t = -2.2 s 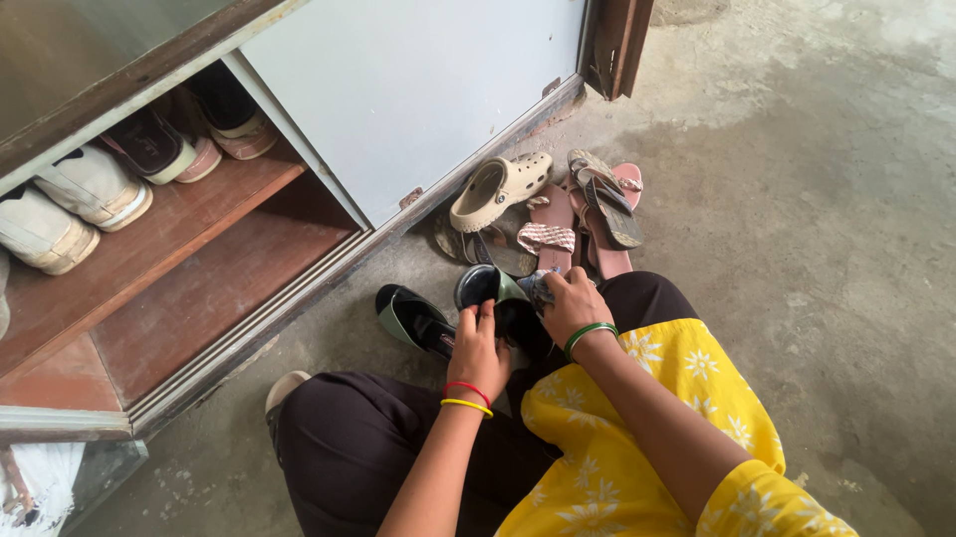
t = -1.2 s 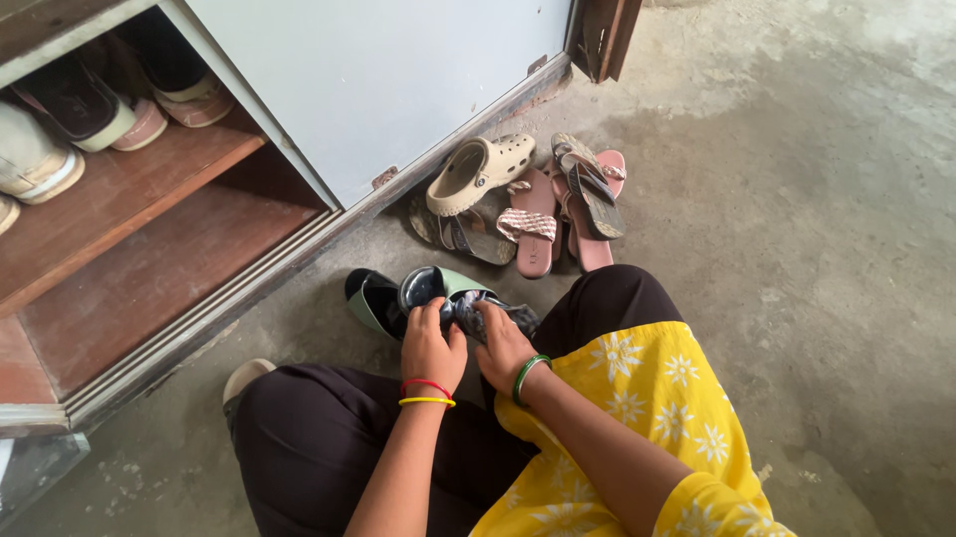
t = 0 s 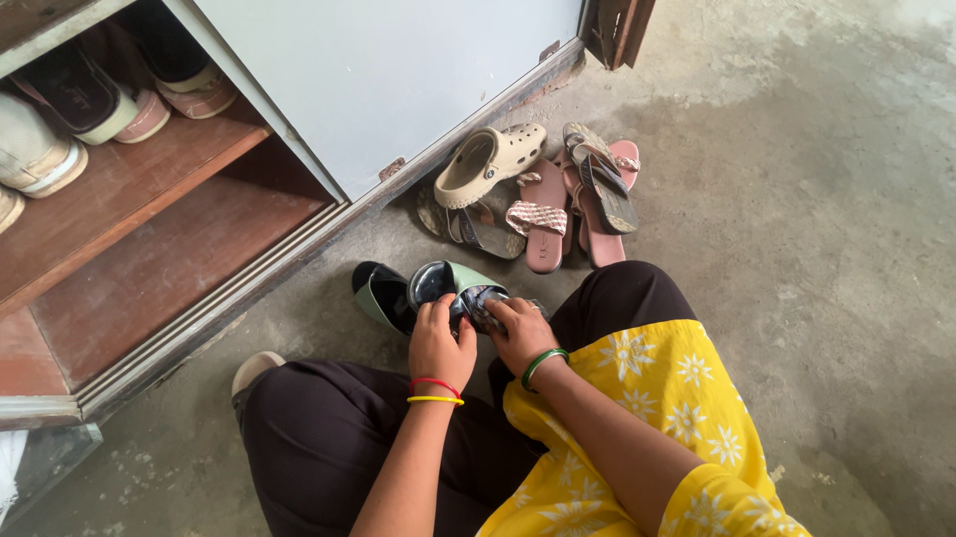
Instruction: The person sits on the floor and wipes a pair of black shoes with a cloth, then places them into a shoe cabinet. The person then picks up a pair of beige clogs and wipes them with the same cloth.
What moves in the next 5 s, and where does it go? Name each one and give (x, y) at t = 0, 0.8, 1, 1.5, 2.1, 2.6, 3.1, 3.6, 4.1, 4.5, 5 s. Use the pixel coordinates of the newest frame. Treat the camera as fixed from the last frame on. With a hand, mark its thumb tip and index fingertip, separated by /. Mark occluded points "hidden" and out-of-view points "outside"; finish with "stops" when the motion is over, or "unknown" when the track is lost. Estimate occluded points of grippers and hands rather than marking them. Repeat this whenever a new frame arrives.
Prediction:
black sandal with mint green strap: (469, 297) (469, 296) (470, 297) (458, 299) (439, 290) (442, 292) (444, 295) (446, 294) (442, 293) (443, 294) (433, 297)
blue-grey patterned cloth: (482, 304) (483, 303) (482, 306) (496, 311) (492, 303) (510, 317) (484, 349) (501, 293) (493, 301) (461, 305) (480, 309)
left hand: (467, 319)/(453, 294) (468, 318)/(454, 295) (470, 317)/(457, 295) (448, 307)/(445, 302) (432, 297)/(428, 284) (432, 298)/(428, 283) (432, 302)/(429, 287) (442, 304)/(436, 289) (435, 307)/(434, 290) (433, 307)/(433, 290) (426, 309)/(420, 285)
right hand: (492, 327)/(487, 302) (492, 329)/(487, 301) (489, 331)/(484, 307) (503, 331)/(496, 296) (482, 347)/(488, 292) (499, 352)/(519, 304) (498, 350)/(504, 337) (500, 304)/(520, 292) (490, 315)/(504, 297) (472, 338)/(458, 304) (490, 338)/(484, 309)

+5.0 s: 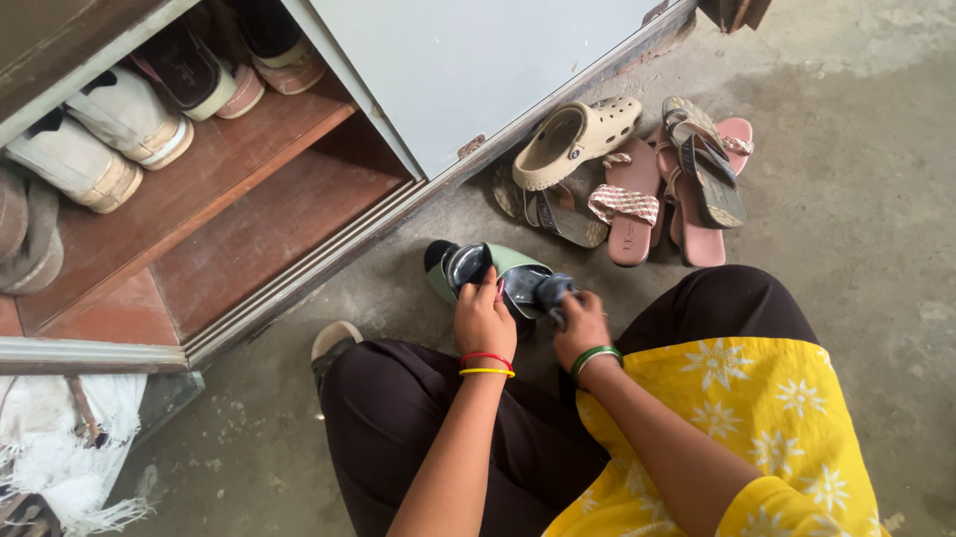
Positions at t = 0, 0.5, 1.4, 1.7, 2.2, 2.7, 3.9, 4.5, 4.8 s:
black sandal with mint green strap: (505, 279) (509, 278) (513, 277) (517, 281) (524, 279) (538, 287) (537, 284) (516, 275) (511, 275)
blue-grey patterned cloth: (553, 294) (546, 288) (534, 289) (552, 305) (570, 286) (579, 288) (585, 235) (547, 292) (569, 299)
left hand: (497, 291)/(493, 265) (506, 298)/(500, 261) (504, 301)/(510, 264) (507, 307)/(515, 266) (511, 304)/(520, 265) (526, 298)/(525, 284) (533, 302)/(528, 272) (516, 301)/(506, 262) (514, 296)/(499, 260)
right hand: (560, 324)/(557, 294) (563, 320)/(548, 285) (541, 318)/(523, 293) (564, 324)/(541, 306) (585, 305)/(569, 280) (592, 306)/(582, 270) (585, 252)/(623, 217) (550, 324)/(545, 287) (560, 330)/(575, 290)

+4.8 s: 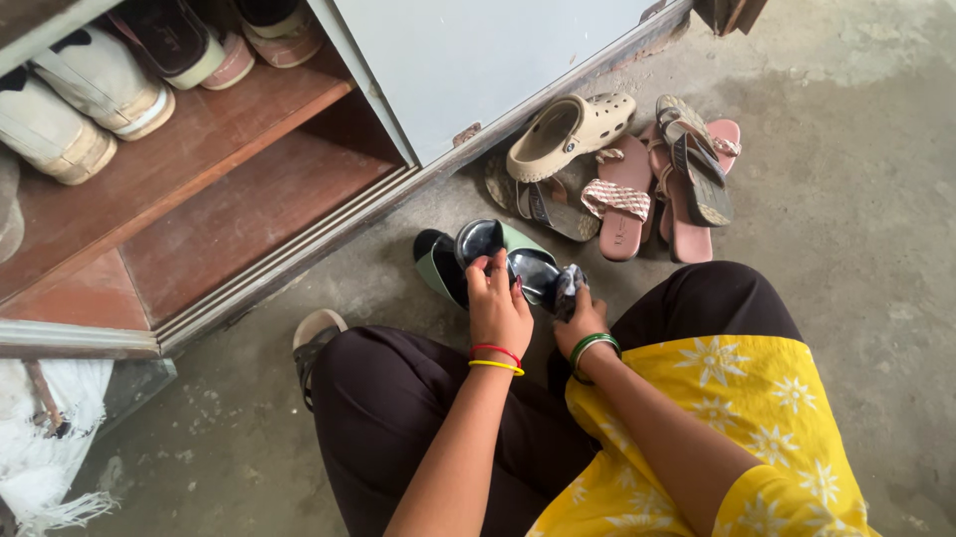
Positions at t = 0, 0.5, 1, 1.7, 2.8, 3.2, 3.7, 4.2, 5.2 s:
black sandal with mint green strap: (512, 264) (510, 260) (519, 264) (521, 266) (536, 250) (512, 260) (494, 261) (514, 265) (498, 263)
blue-grey patterned cloth: (566, 291) (575, 289) (571, 303) (618, 256) (560, 261) (563, 273) (577, 276) (512, 273) (539, 262)
left hand: (515, 286)/(501, 249) (519, 285)/(499, 249) (522, 286)/(504, 249) (524, 284)/(504, 249) (545, 285)/(532, 242) (518, 277)/(500, 248) (506, 269)/(482, 245) (487, 259)/(478, 254) (469, 258)/(474, 259)
right hand: (557, 322)/(572, 282) (572, 320)/(581, 290) (564, 313)/(580, 309) (603, 279)/(654, 247) (570, 298)/(565, 264) (568, 308)/(561, 270) (583, 308)/(578, 271) (538, 292)/(517, 264) (560, 278)/(545, 256)

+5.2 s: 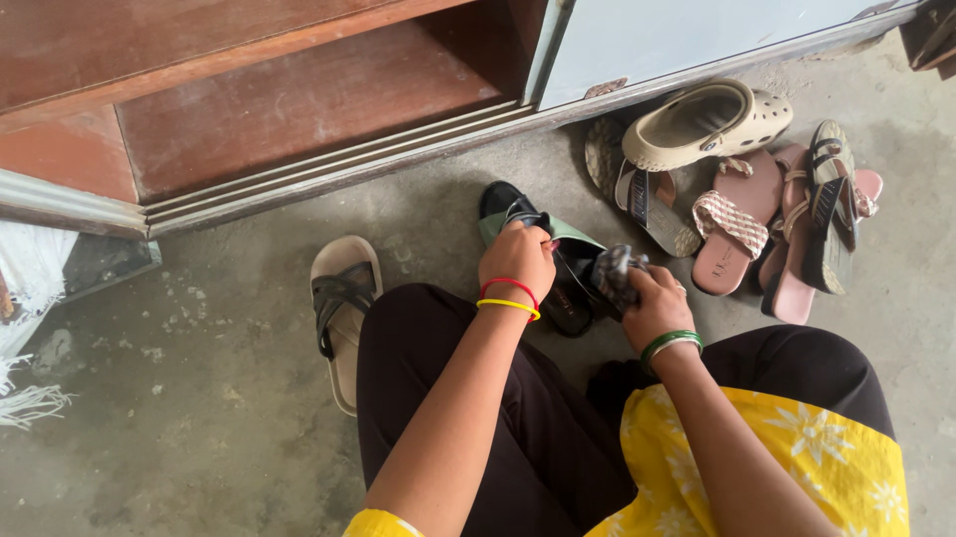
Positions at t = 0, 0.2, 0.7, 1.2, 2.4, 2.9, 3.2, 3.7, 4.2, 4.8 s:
black sandal with mint green strap: (575, 261) (574, 259) (581, 261) (619, 266) (629, 299) (615, 299) (584, 308) (582, 306) (576, 299) (645, 276)
blue-grey patterned cloth: (615, 273) (612, 268) (654, 288) (634, 279) (617, 318) (627, 303) (626, 301) (621, 299) (627, 297) (658, 291)
left hand: (545, 243)/(548, 245) (548, 244)/(546, 246) (567, 252)/(561, 254) (616, 285)/(613, 267) (615, 316)/(630, 294) (605, 319)/(611, 290) (575, 323)/(568, 297) (581, 320)/(562, 293) (569, 306)/(552, 289) (636, 296)/(643, 283)
right hand: (633, 300)/(625, 269) (622, 303)/(618, 269) (646, 325)/(654, 293) (619, 318)/(626, 290) (627, 351)/(622, 322) (615, 345)/(631, 308) (615, 341)/(629, 305) (622, 339)/(623, 307) (626, 329)/(624, 305) (626, 319)/(656, 298)

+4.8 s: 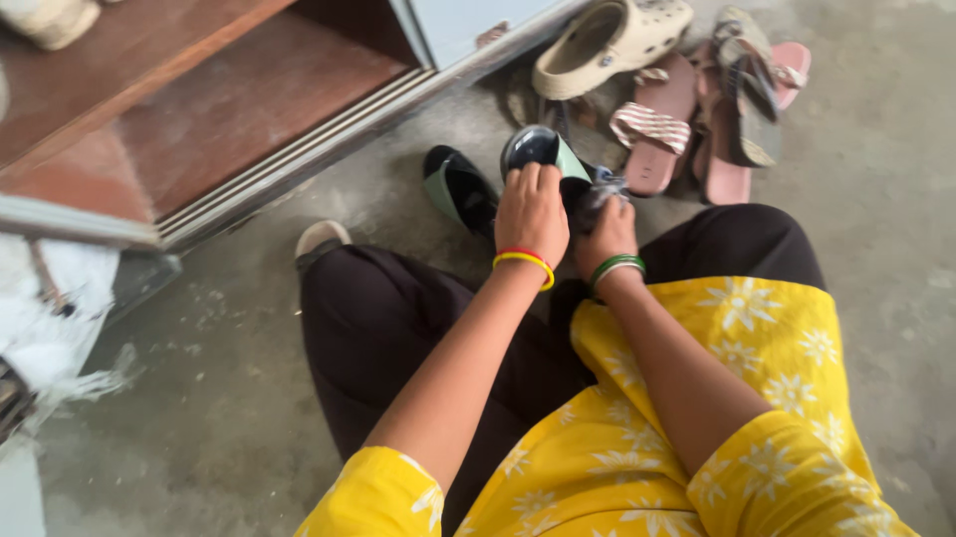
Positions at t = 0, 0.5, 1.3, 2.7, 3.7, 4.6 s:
black sandal with mint green strap: (556, 176) (577, 166) (553, 193) (557, 190) (556, 188) (513, 196)
blue-grey patterned cloth: (600, 197) (580, 216) (570, 215) (623, 170) (570, 158) (554, 157)
left hand: (554, 196)/(555, 182) (563, 196)/(576, 157) (535, 239)/(552, 190) (552, 242)/(557, 186) (556, 245)/(556, 192) (498, 198)/(496, 183)
right hand: (579, 230)/(602, 204) (569, 250)/(583, 221) (569, 249)/(571, 227) (611, 202)/(624, 168) (590, 181)/(576, 151) (552, 192)/(558, 167)

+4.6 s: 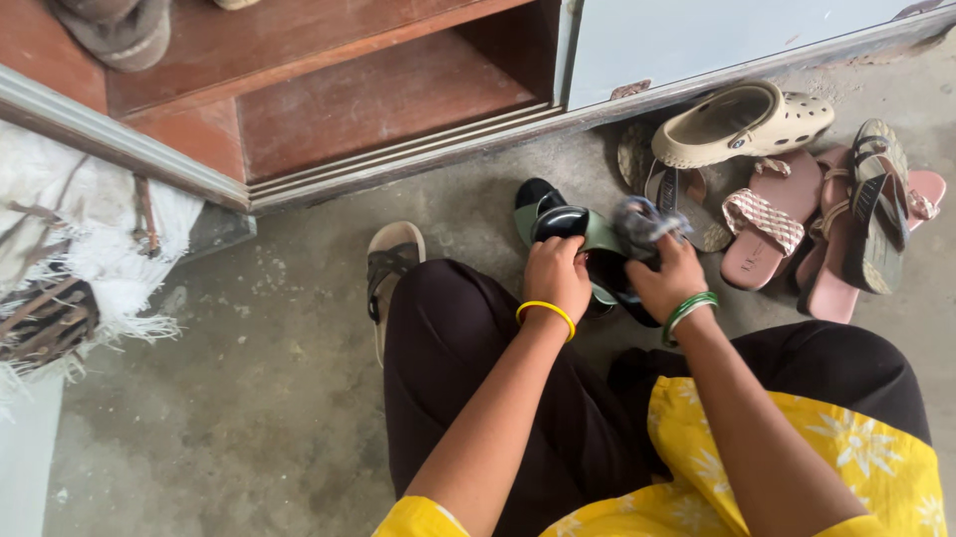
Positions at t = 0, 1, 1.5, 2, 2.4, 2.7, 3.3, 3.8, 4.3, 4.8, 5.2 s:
black sandal with mint green strap: (597, 258) (600, 257) (602, 259) (603, 261) (608, 259) (602, 254) (602, 256) (607, 263) (607, 267) (614, 266) (622, 273)
blue-grey patterned cloth: (645, 228) (665, 248) (633, 265) (623, 252) (670, 275) (638, 271) (659, 279) (644, 272) (635, 272) (636, 268) (699, 286)
left hand: (581, 256)/(584, 240) (582, 253)/(579, 243) (583, 255)/(580, 243) (581, 260)/(579, 241) (591, 260)/(581, 244) (594, 264)/(580, 236) (602, 267)/(580, 244) (601, 269)/(582, 255) (590, 265)/(585, 263) (603, 276)/(597, 258) (611, 283)/(605, 257)
right hand: (635, 262)/(646, 238) (657, 279)/(656, 254) (626, 296)/(617, 270) (608, 288)/(599, 261) (665, 302)/(664, 277) (645, 305)/(634, 276) (661, 312)/(658, 283) (650, 316)/(643, 283) (630, 306)/(628, 276) (625, 320)/(620, 288) (670, 317)/(679, 294)

